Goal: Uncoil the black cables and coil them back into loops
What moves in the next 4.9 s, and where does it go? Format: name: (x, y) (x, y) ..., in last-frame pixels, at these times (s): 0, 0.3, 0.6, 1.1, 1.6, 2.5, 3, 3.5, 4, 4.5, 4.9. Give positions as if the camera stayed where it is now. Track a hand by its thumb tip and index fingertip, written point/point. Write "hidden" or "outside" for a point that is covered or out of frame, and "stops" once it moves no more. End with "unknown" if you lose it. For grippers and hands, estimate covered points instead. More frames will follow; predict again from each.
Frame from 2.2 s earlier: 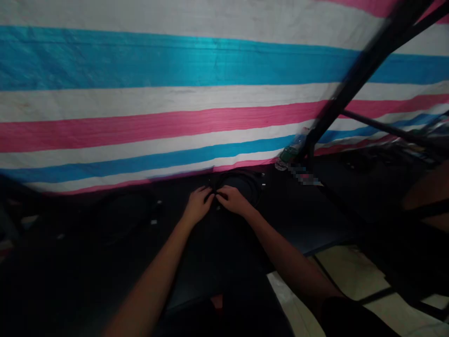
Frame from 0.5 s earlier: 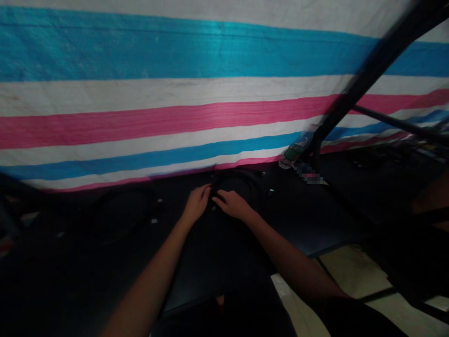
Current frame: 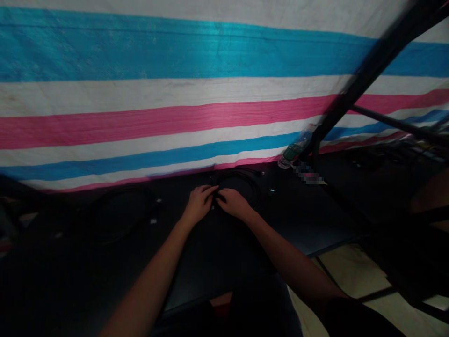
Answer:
black cable: (239, 190) (241, 186) (264, 154) (249, 200) (225, 216) (235, 228) (235, 221) (241, 224) (238, 227) (242, 261) (234, 282)
left hand: (211, 196)/(218, 187) (213, 194)/(211, 179) (221, 203)/(221, 187) (200, 178)/(211, 176) (203, 191)/(205, 183) (199, 216)/(199, 221) (147, 243)/(153, 245) (114, 272)/(123, 269) (184, 238)/(174, 215) (206, 249)/(201, 255) (126, 303)/outside
right hand: (217, 199)/(216, 200) (229, 187)/(227, 188) (281, 144)/(276, 145) (262, 169)/(269, 177) (229, 189)/(226, 186) (223, 205)/(228, 206) (241, 211)/(244, 211) (258, 209)/(250, 208) (241, 214)/(232, 211) (243, 239)/(230, 232) (275, 268)/(261, 265)

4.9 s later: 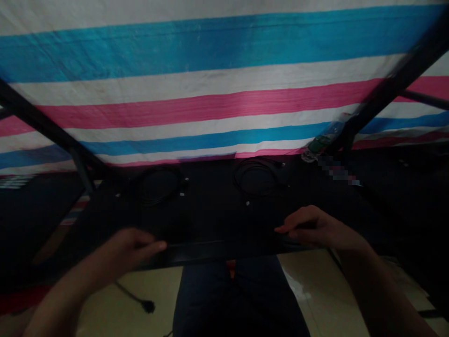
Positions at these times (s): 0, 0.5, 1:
black cable: (249, 242) (244, 240) (254, 254)
left hand: (168, 241)/(146, 261) (234, 243)/(237, 248) (159, 268)/(159, 281)
right hand: (287, 235)/(274, 234) (259, 239)/(249, 237) (312, 238)/(297, 240)

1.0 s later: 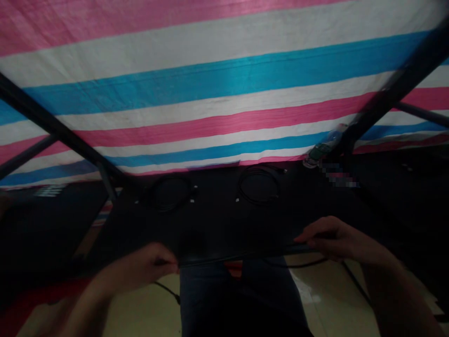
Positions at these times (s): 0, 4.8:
black cable: (256, 255) (264, 217)
left hand: (178, 265)/(178, 275) (209, 229)/(206, 246)
right hand: (305, 242)/(294, 243) (247, 199)/(229, 219)

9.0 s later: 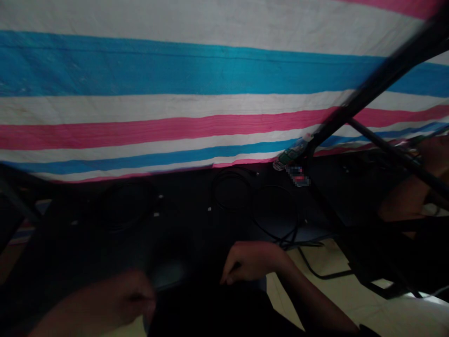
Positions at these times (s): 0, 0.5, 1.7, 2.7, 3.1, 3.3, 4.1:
black cable: (263, 234) (200, 186) (196, 242) (199, 232) (203, 245) (201, 239) (201, 235)
left hand: (148, 302)/(147, 316) (111, 228)/(112, 242) (190, 235)/(194, 234) (169, 207)/(173, 210) (198, 226)/(204, 224) (187, 212)/(194, 217) (179, 209)/(177, 221)
right hand: (228, 282)/(216, 285) (254, 219)/(250, 226) (198, 236)/(201, 244) (218, 218)/(222, 222) (206, 224)/(200, 225) (214, 214)/(209, 207) (210, 224)/(205, 211)

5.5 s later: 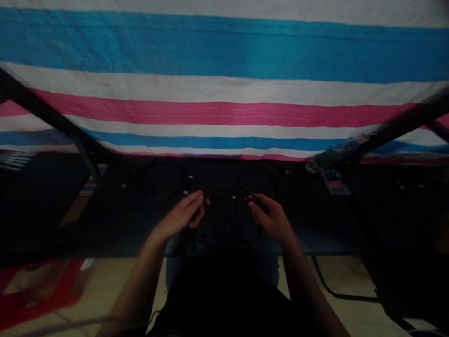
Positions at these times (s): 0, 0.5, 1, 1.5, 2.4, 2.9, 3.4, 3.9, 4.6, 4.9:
black cable: (227, 217) (228, 223) (230, 208) (213, 205) (167, 191) (159, 182) stops
black cable: (257, 183) (257, 183) (257, 183) (257, 183) (257, 183) (257, 183) (257, 185) (246, 195) (241, 202) (247, 207)
left hand: (204, 196)/(207, 204) (223, 204)/(224, 209) (204, 182)/(203, 193) (186, 198)/(187, 204) (143, 189)/(141, 183) (137, 175)/(139, 168) (157, 200)/(152, 193) (162, 200)/(164, 190) (214, 203)/(216, 199) (190, 221)/(194, 220)
right hand: (249, 205)/(244, 203) (237, 208)/(230, 196) (257, 196)/(253, 205) (233, 201)/(234, 193) (192, 186)/(195, 174) (174, 180)/(180, 169) (236, 190)/(235, 186) (233, 214)/(228, 209) (258, 196)/(254, 193) (258, 215)/(255, 216)

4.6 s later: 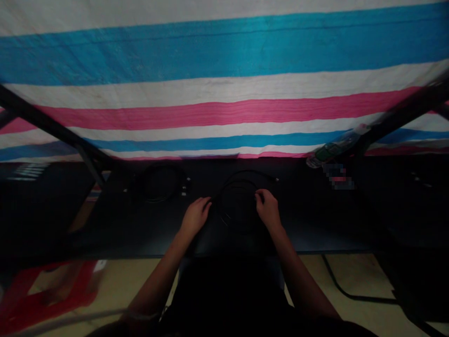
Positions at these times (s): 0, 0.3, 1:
black cable: (240, 201) (245, 206) (254, 229)
left hand: (212, 204)/(215, 199) (187, 222)/(193, 221) (139, 241)/(147, 240)
right hand: (256, 194)/(252, 192) (255, 213)/(253, 215) (269, 224)/(262, 225)

